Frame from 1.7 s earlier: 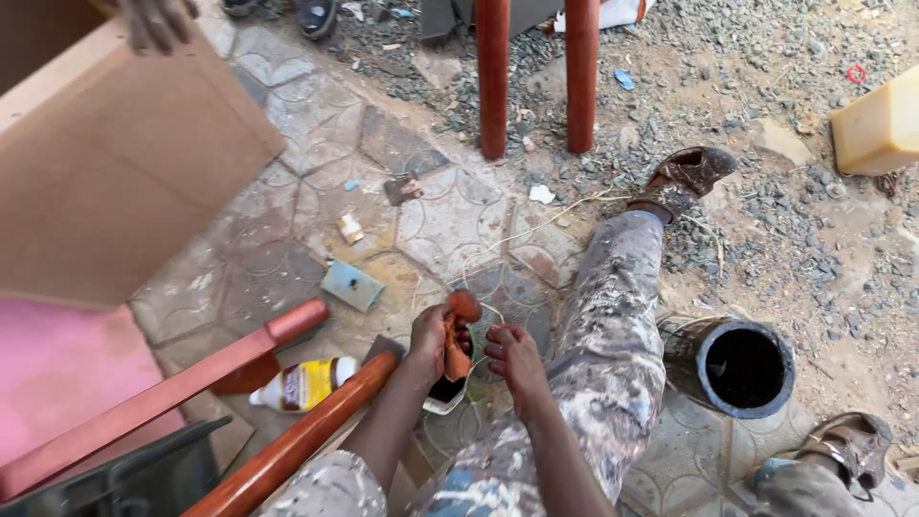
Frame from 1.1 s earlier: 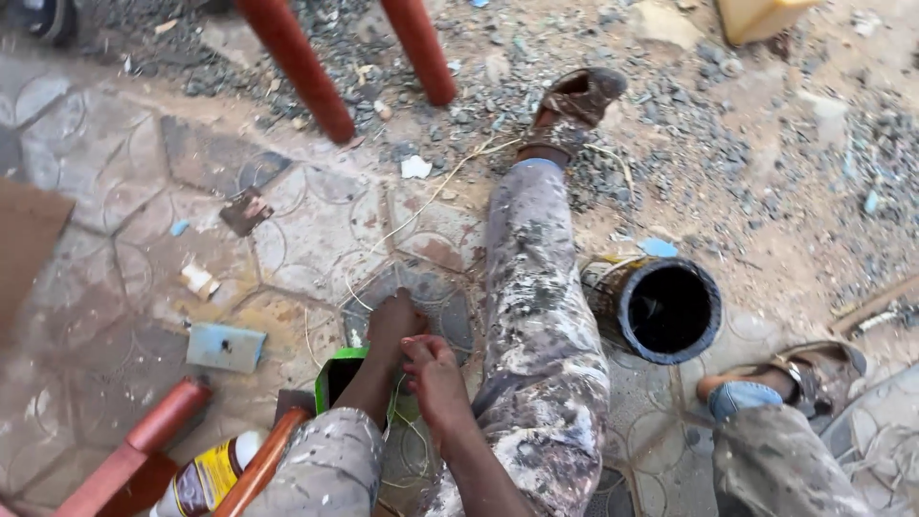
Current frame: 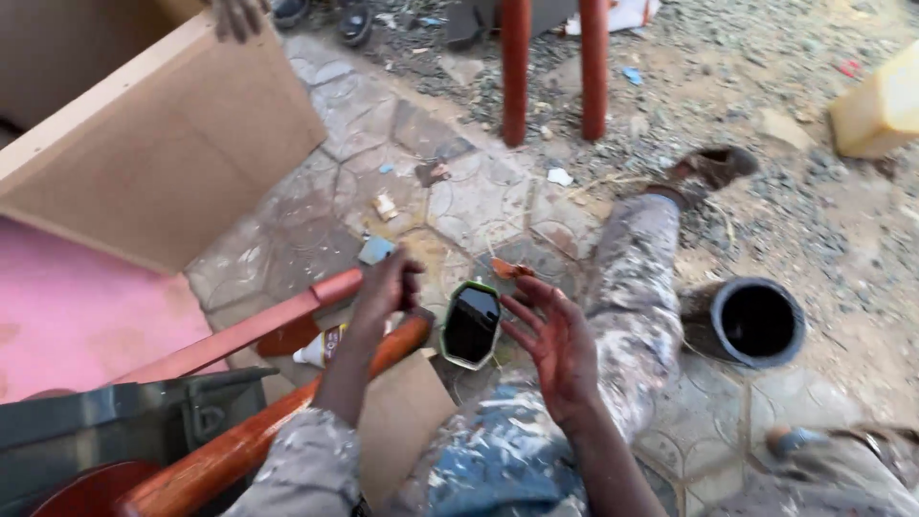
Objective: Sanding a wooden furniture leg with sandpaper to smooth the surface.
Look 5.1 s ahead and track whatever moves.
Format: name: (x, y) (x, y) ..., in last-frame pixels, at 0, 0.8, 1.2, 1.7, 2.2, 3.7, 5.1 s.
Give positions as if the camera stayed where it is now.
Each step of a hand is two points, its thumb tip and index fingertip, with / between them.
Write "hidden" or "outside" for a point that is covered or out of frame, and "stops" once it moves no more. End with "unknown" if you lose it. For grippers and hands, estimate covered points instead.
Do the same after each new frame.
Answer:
grey sandpaper piece: (431, 309) (431, 309) (431, 309) hidden hidden (517, 10) (759, 451)
red wooden leg with round disc: (515, 60) (515, 60) (515, 60) (515, 60) (515, 60) (522, 51) outside
left hand: (399, 246)/(418, 272) (420, 310)/(412, 310) (422, 296)/(422, 302) (435, 309)/(435, 312) (441, 286)/(433, 306) outside (880, 445)/(914, 374)
right hand: (558, 296)/(527, 279) (496, 281)/(483, 287) (497, 270)/(483, 279) (492, 272)/(485, 283) (495, 271)/(487, 282) (520, 248)/(509, 250) outside

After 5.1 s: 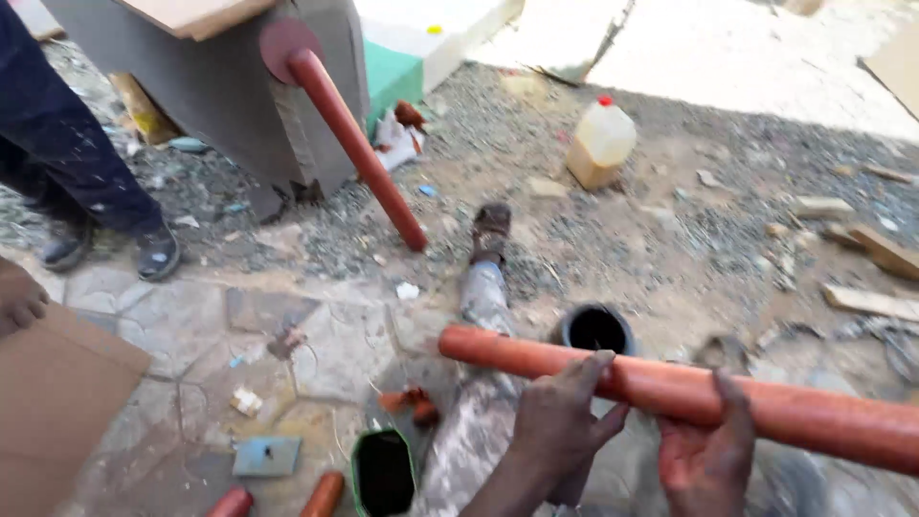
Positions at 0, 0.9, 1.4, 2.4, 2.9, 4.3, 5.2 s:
grey sandpaper piece: (572, 467) (412, 344) (468, 380) (349, 384) (303, 386) (330, 442) (330, 442)
red wooden leg with round disc: (704, 398) (674, 488) (620, 456) (618, 458) (618, 469) (624, 455) (264, 224)
left hand: (621, 411)/(605, 354) (355, 352)/(386, 346) (503, 444)/(480, 388) (607, 480)/(594, 438) (310, 400)/(294, 374) (611, 468)/(617, 433) (279, 224)/(242, 220)
right hand: (726, 383)/(704, 369) (558, 459)/(580, 398) (595, 479)/(622, 421) (612, 488)/(644, 437) (447, 432)/(455, 377) (664, 477)/(665, 438) (295, 358)/(293, 340)

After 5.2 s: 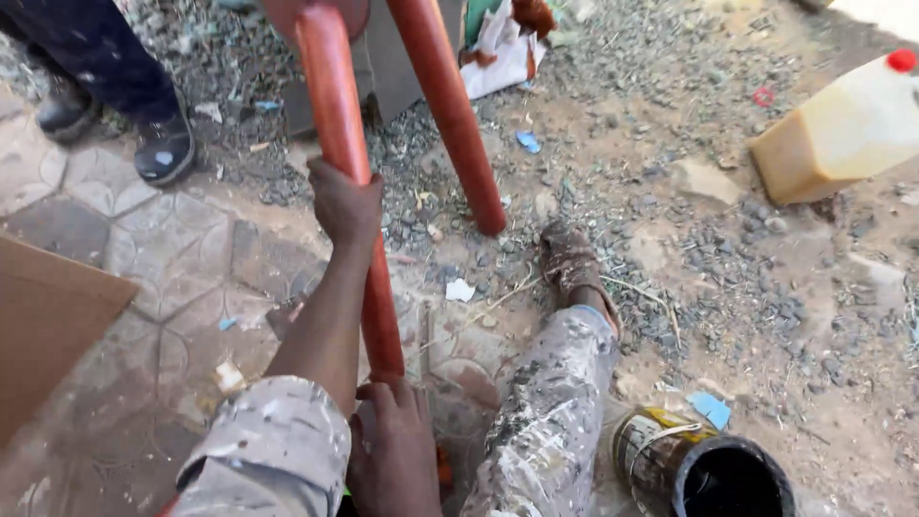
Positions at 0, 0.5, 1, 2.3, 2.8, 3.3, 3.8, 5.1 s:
red wooden leg with round disc: (352, 194) (349, 174) (394, 195) stops
red wooden leg with round disc: (448, 103) (448, 103) (459, 114) outside outside outside outside outside
left hand: (378, 177)/(330, 164) (383, 162)/(321, 150) (459, 84)/(405, 91) outside outside outside outside outside/(335, 484)
right hand: (355, 428)/(358, 397) (351, 439)/(358, 415) (371, 396)/(377, 382) outside outside outside outside outside

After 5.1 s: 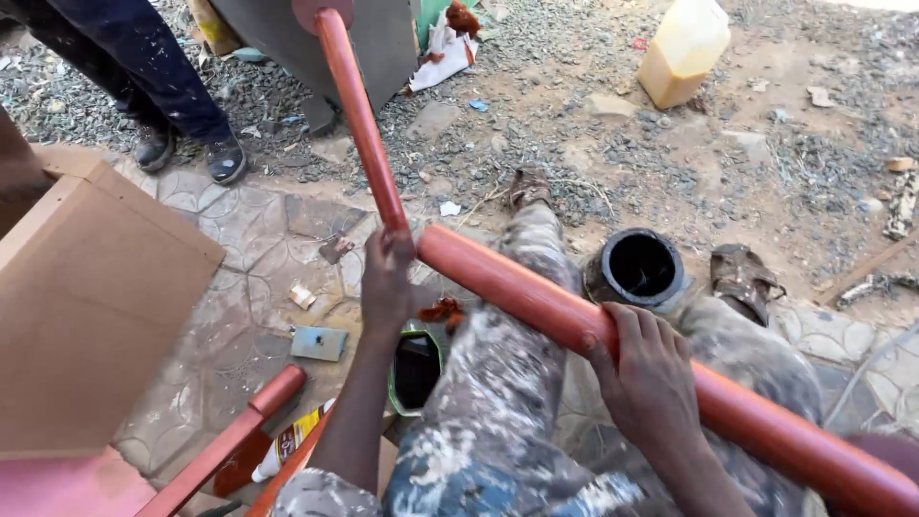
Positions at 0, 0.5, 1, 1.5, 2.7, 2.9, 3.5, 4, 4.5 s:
grey sandpaper piece: (445, 258) (445, 258) (404, 250) (654, 279) hidden hidden (852, 407) (835, 429) (732, 353)
red wooden leg with round disc: (661, 366) (584, 307) (584, 307) (677, 329) (609, 310) (620, 312) (617, 315) (591, 318) (620, 306)
left hand: (399, 236)/(394, 227) (419, 298)/(383, 293) (395, 277)/(391, 281) (569, 324)/(594, 271) outside (732, 372)/(752, 334) (854, 469)/(860, 433) outside/(901, 450) (758, 414)/(773, 397)
right hand: (587, 342)/(611, 307) (414, 326)/(419, 314) (410, 300)/(405, 294) (699, 380)/(738, 323) outside outside outside outside (791, 360)/(801, 343)

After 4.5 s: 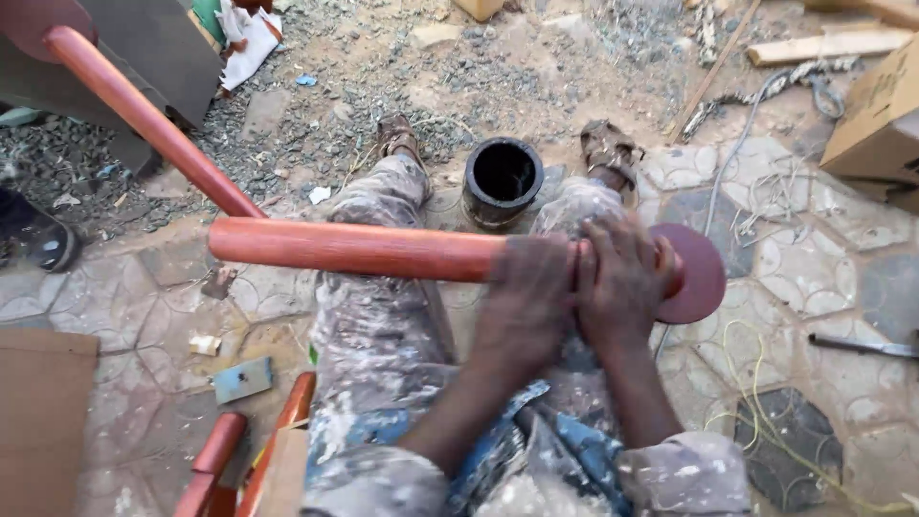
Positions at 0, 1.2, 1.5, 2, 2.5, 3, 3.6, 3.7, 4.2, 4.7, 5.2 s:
red wooden leg with round disc: (445, 256) (494, 274) (506, 281) (497, 314) (513, 303) (510, 307) (512, 303) (522, 308) (527, 314) (501, 327) (521, 307)
left hand: (568, 298)/(577, 278) (303, 237)/(287, 215) (291, 234)/(273, 210) (378, 310)/(363, 255) (275, 251)/(255, 216) (324, 274)/(327, 233) (300, 242)/(287, 204) (383, 292)/(365, 238) (341, 270)/(325, 225) (292, 270)/(273, 231) (383, 272)/(378, 218)
right hand: (580, 240)/(586, 222) (429, 288)/(425, 240) (443, 290)/(439, 247) (391, 332)/(422, 285) (453, 316)/(448, 265) (401, 331)/(425, 279) (437, 298)/(426, 252) (431, 298)/(430, 265) (423, 303)/(427, 274) (408, 332)/(415, 280) (440, 309)/(444, 253)

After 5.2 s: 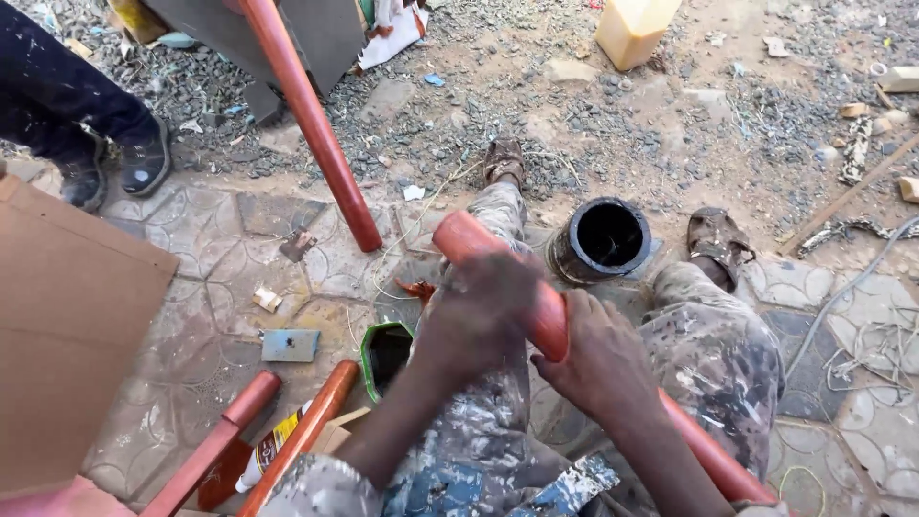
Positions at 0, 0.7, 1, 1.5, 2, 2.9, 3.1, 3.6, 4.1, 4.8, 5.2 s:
grey sandpaper piece: hidden (461, 277) (453, 278) (423, 277) hidden hidden hidden hidden hidden (438, 301) (448, 290)
red wooden leg with round disc: (632, 388) (617, 396) (610, 405) (582, 406) (593, 420) (620, 403) (602, 392) (591, 388) (598, 389) (611, 398) (604, 348)
left hand: (513, 315)/(532, 262) (457, 259)/(459, 218) (447, 264)/(448, 223) (437, 275)/(445, 234) (486, 368)/(507, 324) (484, 277)/(490, 239) (502, 341)/(512, 302) (463, 308)/(457, 255) (428, 279)/(429, 238) (462, 322)/(469, 259) (464, 315)/(469, 248)
right hand: (546, 363)/(565, 305) (511, 359)/(557, 304) (503, 369)/(537, 313) (519, 401)/(540, 349) (492, 393)/(523, 344) (530, 359)/(545, 313) (525, 364)/(525, 328) (527, 364)/(534, 327) (527, 360)/(534, 331) (609, 427)/(617, 392) (584, 363)/(588, 304)

